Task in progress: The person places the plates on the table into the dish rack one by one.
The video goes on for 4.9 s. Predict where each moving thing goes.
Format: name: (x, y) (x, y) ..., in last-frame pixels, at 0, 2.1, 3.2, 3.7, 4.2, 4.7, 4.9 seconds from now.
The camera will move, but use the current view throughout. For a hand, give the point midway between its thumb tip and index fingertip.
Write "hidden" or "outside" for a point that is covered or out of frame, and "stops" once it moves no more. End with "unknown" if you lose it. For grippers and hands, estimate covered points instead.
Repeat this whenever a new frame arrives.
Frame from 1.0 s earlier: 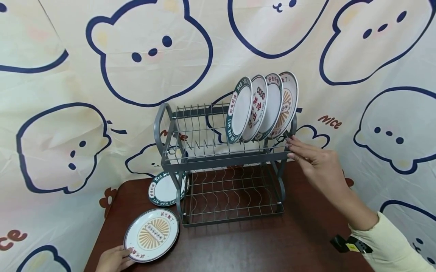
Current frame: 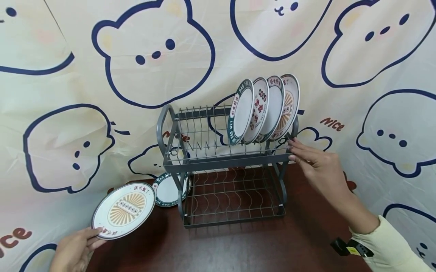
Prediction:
white plate with orange sunburst: hidden (114, 118) (174, 108) (184, 111) (187, 105) (215, 93) (224, 93)
right hand: (286, 152) (286, 152) (287, 151) (246, 112) (215, 98) (232, 75) (236, 72)

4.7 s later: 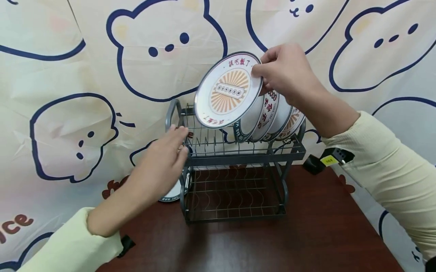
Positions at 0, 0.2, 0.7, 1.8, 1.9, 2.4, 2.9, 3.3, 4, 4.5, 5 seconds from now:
white plate with orange sunburst: (228, 90) (237, 90) (238, 101) (236, 112) stops
left hand: (184, 138) (192, 149) (194, 154) (194, 153) (194, 153) (195, 153) (194, 156) (191, 157) (132, 179) (140, 196) (147, 195)
right hand: (247, 73) (250, 70) (242, 77) (239, 83) (240, 83) (235, 82) (278, 105) (301, 140) (296, 153) stops

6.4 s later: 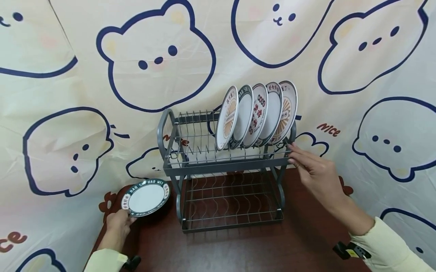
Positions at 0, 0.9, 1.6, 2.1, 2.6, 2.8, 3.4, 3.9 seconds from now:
green-rimmed white plate: (146, 198) (122, 177) (103, 156) (112, 136) (123, 113) (137, 108) (168, 108) (193, 110)
left hand: (121, 212) (91, 191) (64, 166) unknown
right hand: (285, 157) (285, 157) (286, 157) (286, 157) (285, 157) (285, 157) (290, 152) (257, 106)

